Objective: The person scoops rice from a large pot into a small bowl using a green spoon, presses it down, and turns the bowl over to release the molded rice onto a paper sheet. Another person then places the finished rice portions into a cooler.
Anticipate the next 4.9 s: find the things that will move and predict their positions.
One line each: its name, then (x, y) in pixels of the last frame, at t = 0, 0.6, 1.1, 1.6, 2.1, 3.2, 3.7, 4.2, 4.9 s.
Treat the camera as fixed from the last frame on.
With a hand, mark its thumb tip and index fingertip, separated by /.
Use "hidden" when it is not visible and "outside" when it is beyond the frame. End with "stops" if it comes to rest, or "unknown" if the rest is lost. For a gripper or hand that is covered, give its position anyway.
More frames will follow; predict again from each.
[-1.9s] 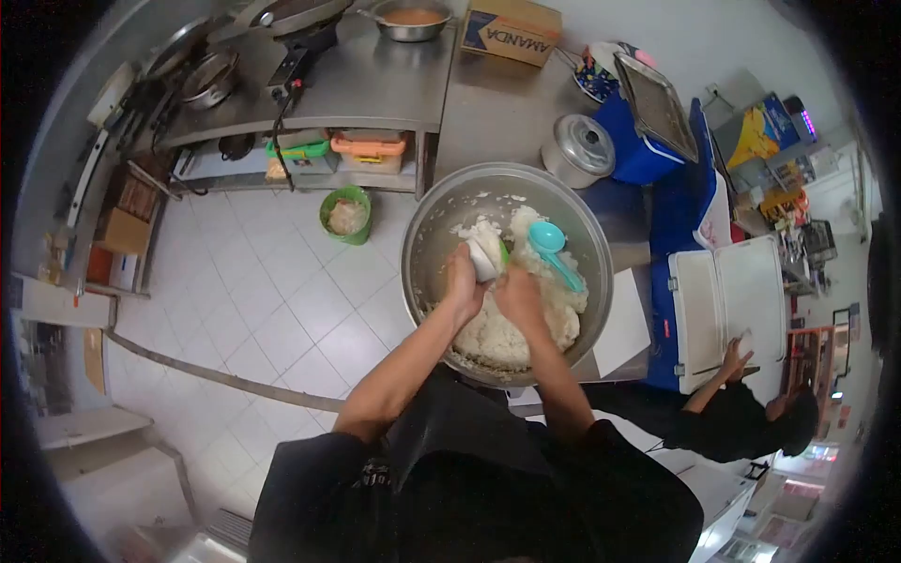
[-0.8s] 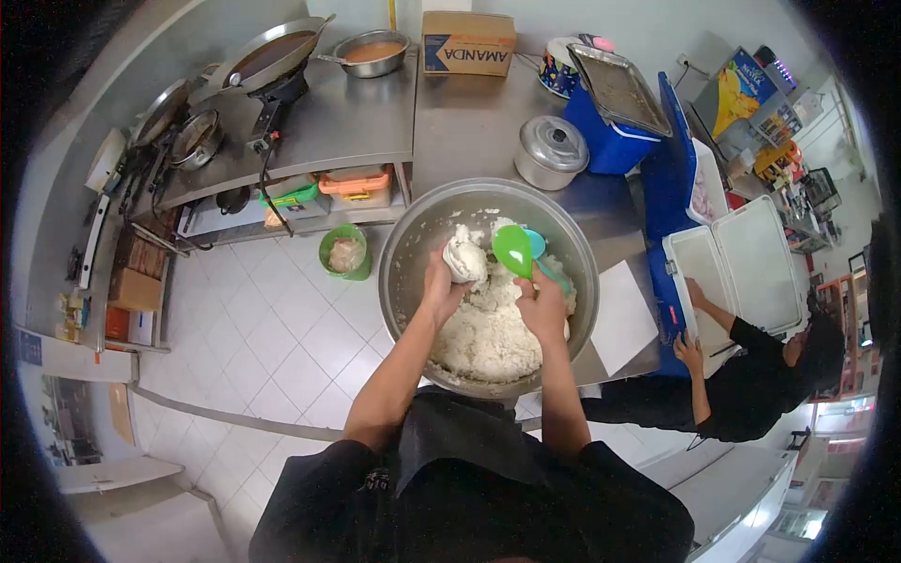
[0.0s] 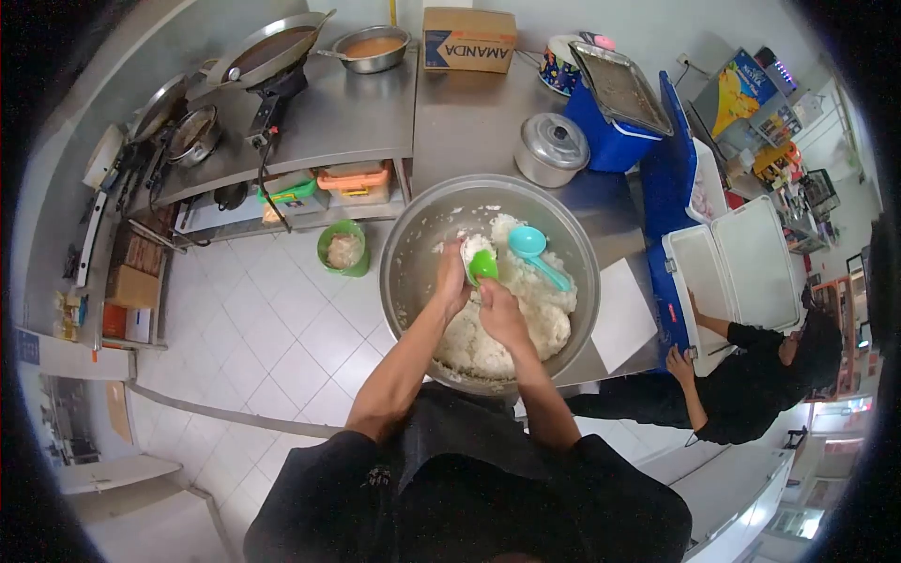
small white bowl: (474, 260) (462, 261) (453, 261) (440, 249) (621, 314) (377, 357) (368, 360) (379, 363) (363, 361)
green rice spoon: (484, 267) (500, 251) (484, 251) (497, 243) (613, 404) (539, 305) (456, 298) (475, 307) (433, 315)
left hand: (453, 238)/(473, 234) (446, 242)/(464, 240) (438, 234)/(458, 234) (426, 227)/(448, 225) (608, 287)/(627, 290) (341, 353)/(369, 331) (337, 342)/(371, 339) (349, 342)/(381, 343) (336, 341)/(366, 338)
right hand: (488, 285)/(483, 277) (509, 254)/(504, 256) (488, 262)/(487, 269) (508, 262)/(502, 257) (621, 417)/(610, 417) (559, 316)/(560, 310) (474, 305)/(477, 303) (489, 304)/(493, 305) (452, 309)/(451, 304)

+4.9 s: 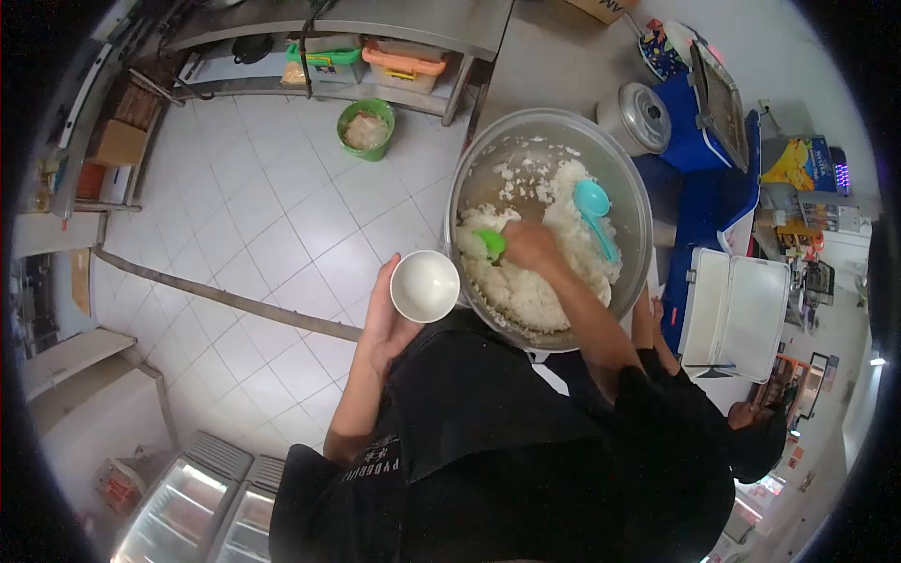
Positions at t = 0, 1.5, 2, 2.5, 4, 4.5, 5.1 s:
small white bowl: (424, 286) (526, 212) (539, 203) (546, 216) (671, 304) (487, 268) (430, 287)
green rice spoon: (490, 243) (545, 206) (594, 219) (560, 230) (570, 440) (642, 296) (534, 228)
left hand: (394, 254)/(432, 259) (517, 184)/(531, 192) (533, 171)/(551, 179) (547, 184)/(561, 195) (673, 315)/(682, 299) (461, 252)/(481, 235) (397, 256)/(430, 261)
right hand: (514, 244)/(512, 238) (544, 238)/(550, 231) (607, 240)/(603, 230) (574, 249)/(567, 240) (569, 444)/(565, 440) (652, 320)/(652, 302) (543, 239)/(545, 238)

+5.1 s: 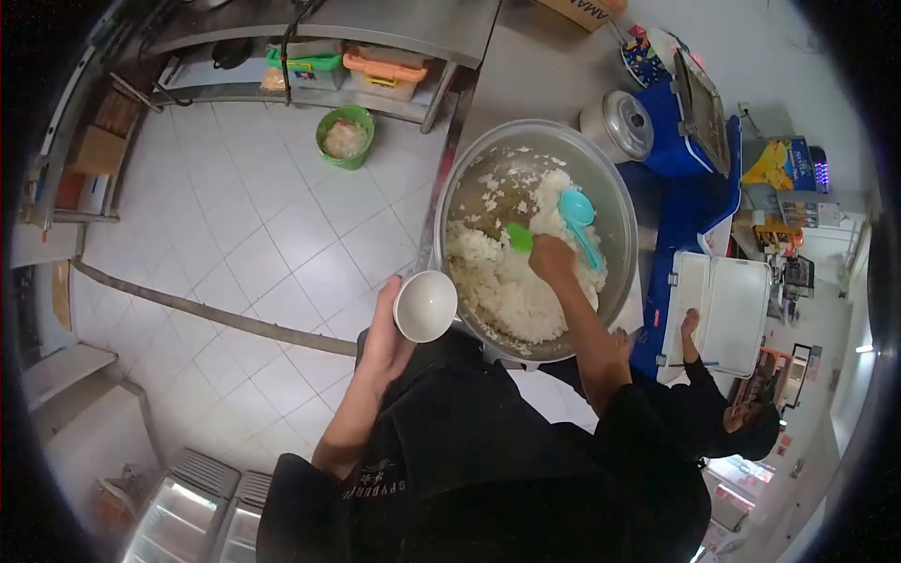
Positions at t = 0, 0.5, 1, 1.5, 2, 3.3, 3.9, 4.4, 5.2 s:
small white bowl: (425, 305) (420, 290) (435, 290) (430, 285) (523, 230) (499, 218) (519, 246) (542, 227) (551, 238)
green rice spoon: (521, 239) (490, 253) (466, 213) (486, 270) (541, 231) (495, 310) (560, 253) (580, 251) (596, 261)
left hand: (391, 274)/(423, 278) (386, 258)/(424, 261) (403, 265)/(429, 264) (394, 262)/(428, 258) (515, 203)/(522, 205) (486, 186)/(507, 186) (508, 214)/(524, 217) (530, 201)/(552, 202) (550, 211)/(564, 217)
right hand: (530, 250)/(532, 249) (495, 249)/(495, 253) (500, 213)/(492, 199) (496, 273)/(491, 274) (544, 262)/(549, 246) (526, 314)/(520, 308) (569, 271)/(566, 251) (580, 276)/(586, 252) (602, 288)/(597, 269)

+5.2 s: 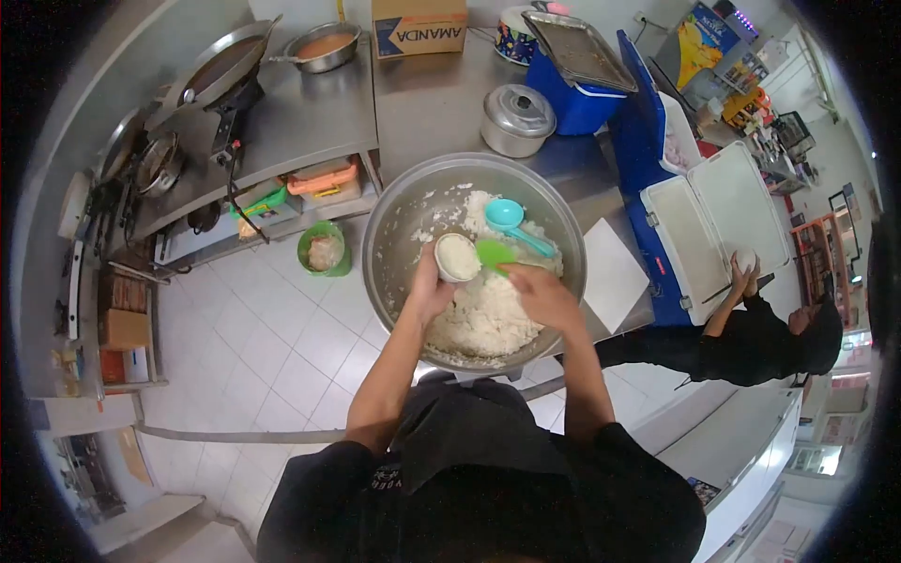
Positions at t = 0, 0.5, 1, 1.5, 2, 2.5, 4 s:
small white bowl: (456, 258) (633, 278) (642, 261) (372, 316) (370, 342) (367, 342) (363, 360)
green rice spoon: (496, 255) (633, 353) (608, 434) (552, 274) (507, 270) (471, 268) (436, 302)
left hand: (439, 237)/(460, 234) (620, 255)/(637, 258) (649, 275)/(649, 248) (331, 312)/(357, 291) (344, 314)/(373, 316) (338, 320)/(367, 321) (330, 343)/(358, 336)
right hand: (514, 275)/(504, 262) (633, 363)/(644, 361) (609, 440)/(609, 446) (571, 295)/(569, 278) (499, 264)/(508, 258) (474, 277)/(481, 274) (442, 302)/(445, 304)

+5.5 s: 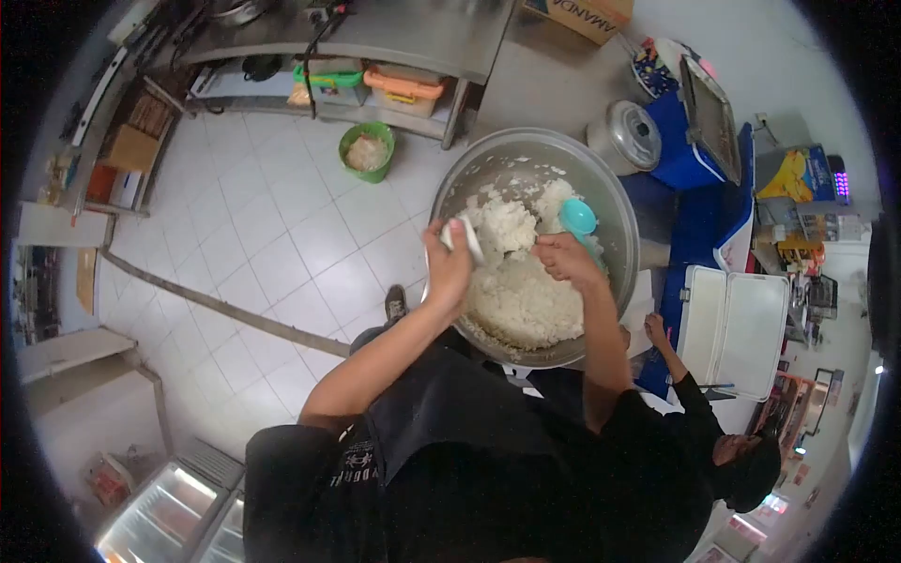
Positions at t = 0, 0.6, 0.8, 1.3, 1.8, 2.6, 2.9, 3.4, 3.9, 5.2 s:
small white bowl: (463, 241) (499, 207) (486, 189) (438, 216) (507, 233) (523, 233) (536, 229) (655, 336) (651, 322) (427, 284)
green rice spoon: hidden (547, 235) (472, 249) (480, 279) (519, 235) (534, 236) (549, 239) (604, 389) (513, 464) (565, 226)
left hand: (454, 218)/(441, 220) (486, 177)/(508, 182) (466, 164)/(489, 163) (415, 186)/(443, 186) (498, 201)/(518, 207) (514, 202)/(533, 208) (527, 201)/(548, 208) (656, 312)/(668, 321) (653, 335)/(666, 321) (412, 247)/(437, 264)
right hand: (532, 254)/(534, 259) (564, 257)/(565, 242) (495, 259)/(492, 252) (500, 277)/(491, 275) (535, 258)/(539, 251) (539, 269)/(537, 257) (559, 262)/(555, 251) (603, 400)/(611, 400) (513, 465)/(508, 471) (557, 244)/(562, 246)

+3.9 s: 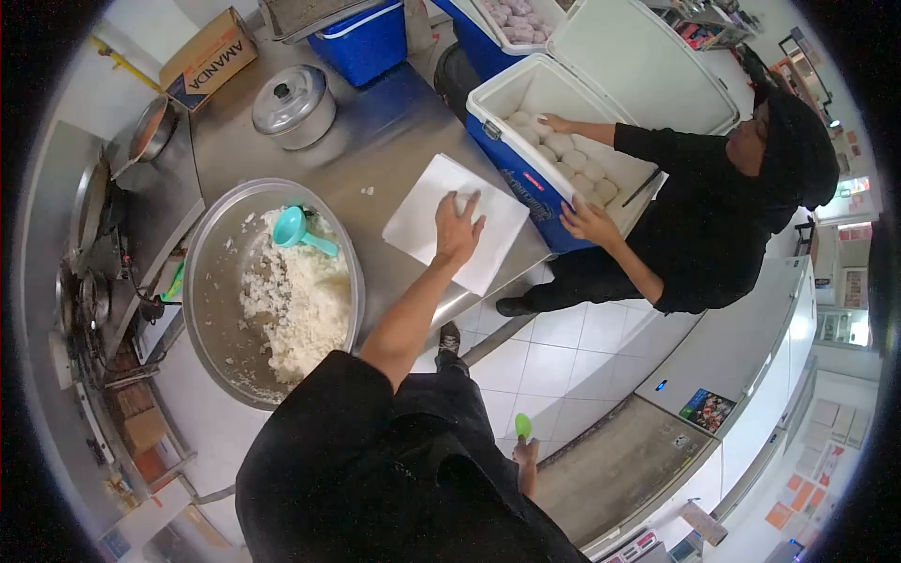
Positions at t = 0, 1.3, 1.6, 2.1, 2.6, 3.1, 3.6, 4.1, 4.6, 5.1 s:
small white bowl: (459, 208) (210, 407) (212, 408) (212, 410) (214, 410) (208, 407) stops
green rice spoon: (522, 428) (274, 254) (283, 247) (258, 236) (264, 226) (252, 242) (233, 294) (232, 341) (235, 345) (256, 350)
left hand: (483, 214)/(475, 187) (192, 393)/(209, 389) (196, 393)/(213, 391) (195, 397)/(211, 390) (197, 398)/(213, 390) (191, 395)/(205, 389) (191, 392)/(207, 385) (192, 397)/(206, 388) (190, 397)/(204, 388) (186, 396)/(199, 386)
right hand: (520, 430)/(525, 436) (281, 273)/(288, 269) (286, 261)/(294, 256) (261, 258)/(267, 246) (259, 243)/(268, 245) (254, 260)/(266, 252) (239, 289)/(247, 280) (239, 339)/(243, 334) (241, 337)/(243, 334) (258, 329)/(261, 325)

